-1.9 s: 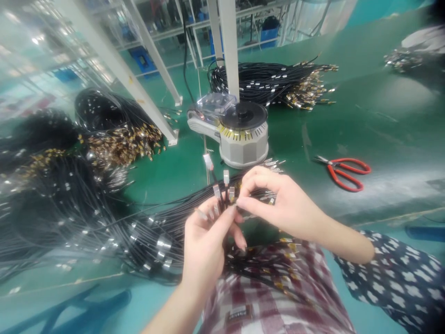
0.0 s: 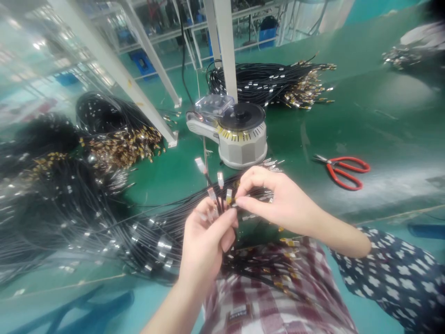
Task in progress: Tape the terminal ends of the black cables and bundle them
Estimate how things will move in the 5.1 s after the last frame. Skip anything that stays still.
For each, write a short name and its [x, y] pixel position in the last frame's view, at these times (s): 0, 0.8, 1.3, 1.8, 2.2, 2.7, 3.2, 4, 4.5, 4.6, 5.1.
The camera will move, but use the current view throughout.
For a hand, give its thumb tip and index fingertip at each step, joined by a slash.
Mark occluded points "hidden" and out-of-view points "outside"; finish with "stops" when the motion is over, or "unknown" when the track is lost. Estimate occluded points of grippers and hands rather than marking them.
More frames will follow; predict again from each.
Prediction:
red-handled scissors: [341, 170] [341, 170] [341, 170] [341, 170] [341, 170] [341, 170] [341, 170] [329, 181] [313, 206] [314, 209] [312, 214]
handful of black cables with silver terminals: [219, 204] [219, 202] [217, 205] [232, 202] [224, 201] [229, 206] [229, 207] [238, 208] [247, 215] [250, 216] [253, 221]
left hand: [238, 208]/[228, 213] [235, 203]/[236, 211] [239, 209]/[236, 212] [245, 208]/[249, 209] [238, 206]/[241, 205] [245, 208]/[242, 205] [247, 211]/[248, 211] [252, 211]/[253, 213] [264, 220]/[269, 231] [267, 224]/[271, 235] [272, 230]/[275, 241]
right hand: [239, 200]/[241, 203] [234, 196]/[237, 202] [232, 204]/[236, 203] [239, 182]/[241, 191] [241, 196]/[246, 204] [262, 225]/[260, 223] [295, 165]/[289, 165] [326, 183]/[315, 190] [305, 236]/[329, 212] [311, 241]/[327, 207] [304, 216]/[329, 208]

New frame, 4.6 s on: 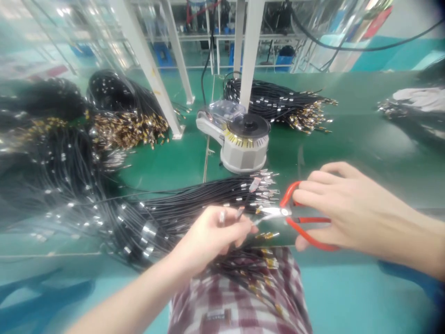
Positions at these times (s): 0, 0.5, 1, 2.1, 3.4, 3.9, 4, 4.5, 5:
red-handled scissors: [298, 218] [296, 223] [300, 219] [336, 198] stops
handful of black cables with silver terminals: [239, 215] [242, 220] [242, 220] [227, 209] [225, 208] [225, 208] [225, 208] [228, 203] [226, 202]
small piece of yellow tape: hidden hidden hidden [250, 216] [240, 206] [239, 206] [239, 205] [238, 200] [233, 201]
left hand: [254, 225]/[256, 236] [258, 230]/[258, 242] [256, 233]/[256, 241] [245, 214]/[241, 215] [242, 210]/[238, 200] [243, 211]/[238, 201] [243, 210]/[238, 201] [241, 204]/[236, 202] [240, 206]/[232, 213]
right hand: [290, 247]/[309, 219] [288, 224]/[311, 220] [289, 223]/[316, 223] [257, 212]/[245, 209] [241, 204]/[247, 211] [241, 204]/[246, 210] [241, 204]/[245, 210] [243, 200]/[243, 207] [240, 198]/[238, 203]

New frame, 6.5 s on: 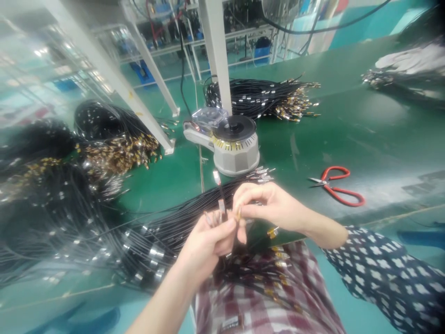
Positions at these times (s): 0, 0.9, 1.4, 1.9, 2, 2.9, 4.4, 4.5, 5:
handful of black cables with silver terminals: [224, 212] [229, 208] [211, 205] [206, 209] [212, 212] [227, 218] stops
small piece of yellow tape: hidden hidden hidden hidden hidden hidden [248, 199] [248, 200] [243, 211]
left hand: [241, 218]/[243, 234] [238, 212]/[236, 216] [219, 199]/[223, 207] [223, 210]/[225, 213] [233, 213]/[230, 207] [248, 219]/[246, 235] [246, 217]/[240, 219] [245, 216]/[244, 217] [250, 219]/[240, 205]
right hand: [237, 214]/[239, 218] [236, 201]/[237, 202] [237, 199]/[243, 210] [237, 198]/[242, 210] [237, 208]/[243, 218] [269, 211]/[250, 217] [246, 202]/[251, 205] [245, 202]/[250, 207] [241, 213]/[246, 217]

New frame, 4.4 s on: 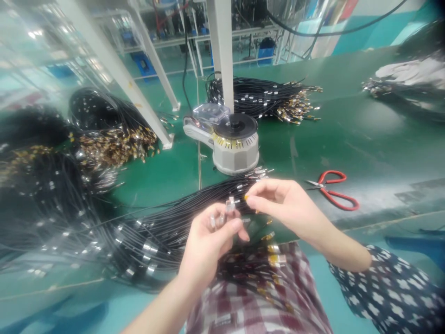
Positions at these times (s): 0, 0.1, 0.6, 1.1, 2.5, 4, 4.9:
handful of black cables with silver terminals: [226, 213] [227, 214] [225, 216] [225, 216] [221, 212] [217, 216] [216, 217]
small piece of yellow tape: [246, 198] [246, 199] [240, 210] [238, 211] [235, 205] [227, 213] [223, 220]
left hand: [243, 215]/[237, 217] [243, 215]/[241, 216] [247, 218]/[238, 203] [246, 217]/[235, 204] [237, 212]/[229, 216] [233, 217]/[234, 234] [227, 223]/[222, 240]
right hand: [244, 201]/[249, 204] [243, 201]/[248, 206] [239, 211]/[244, 215] [237, 208]/[242, 214] [246, 195]/[235, 201] [226, 215]/[229, 217] [220, 211]/[219, 216]

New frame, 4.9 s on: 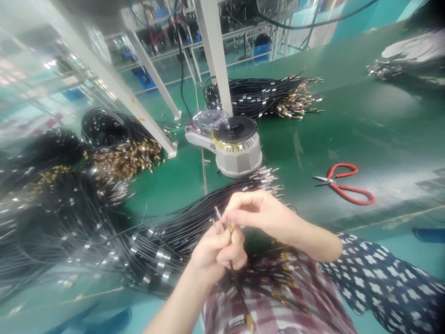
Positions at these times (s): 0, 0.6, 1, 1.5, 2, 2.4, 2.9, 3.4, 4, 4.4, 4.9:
small piece of yellow tape: [230, 225] [234, 215] [234, 215] [237, 215] [242, 218] [246, 221] [239, 213] [242, 214] [240, 217] [243, 219] [234, 217]
left hand: [234, 228]/[231, 246] [239, 220]/[241, 230] [240, 220]/[237, 228] [250, 221]/[242, 235] [253, 226]/[245, 240] [250, 223]/[243, 234] [242, 215]/[234, 228] [247, 219]/[241, 219] [239, 214]/[238, 220] [236, 213]/[234, 218] [234, 212]/[231, 218]
right hand: [226, 217]/[225, 222] [236, 197]/[231, 210] [235, 209]/[235, 210] [239, 217]/[244, 220] [241, 221]/[250, 224] [250, 224]/[257, 226] [256, 220]/[266, 229] [242, 217]/[251, 222] [240, 223]/[247, 225] [245, 232]/[255, 237] [240, 218]/[254, 212]

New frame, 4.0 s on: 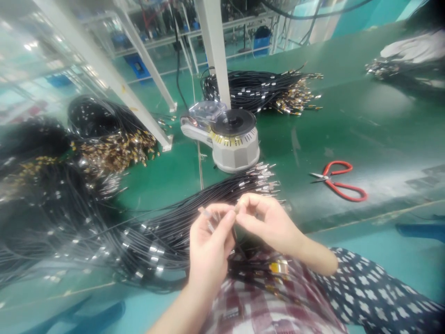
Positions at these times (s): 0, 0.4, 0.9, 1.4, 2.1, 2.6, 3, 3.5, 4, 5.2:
handful of black cables with silver terminals: [216, 221] [217, 223] [211, 217] [210, 220] [207, 215] [207, 218] [207, 218] [213, 227] [212, 223] [212, 221]
small piece of yellow tape: [236, 212] [239, 214] [229, 212] [229, 212] [222, 207] [227, 210] [227, 212] [230, 215] [230, 213] [227, 212]
left hand: [235, 209]/[233, 214] [232, 208]/[230, 213] [230, 207]/[227, 213] [229, 210]/[229, 214] [222, 203]/[223, 208] [225, 207]/[224, 209] [226, 209]/[213, 204] [240, 222]/[226, 218] [237, 215]/[224, 223] [231, 214]/[225, 225]
right hand: [236, 218]/[243, 220] [241, 227]/[251, 232] [236, 213]/[250, 207] [231, 216]/[248, 209] [234, 210]/[233, 209] [227, 211]/[235, 219] [228, 209]/[237, 218] [232, 212]/[239, 221] [233, 212]/[241, 222] [231, 212]/[237, 220]

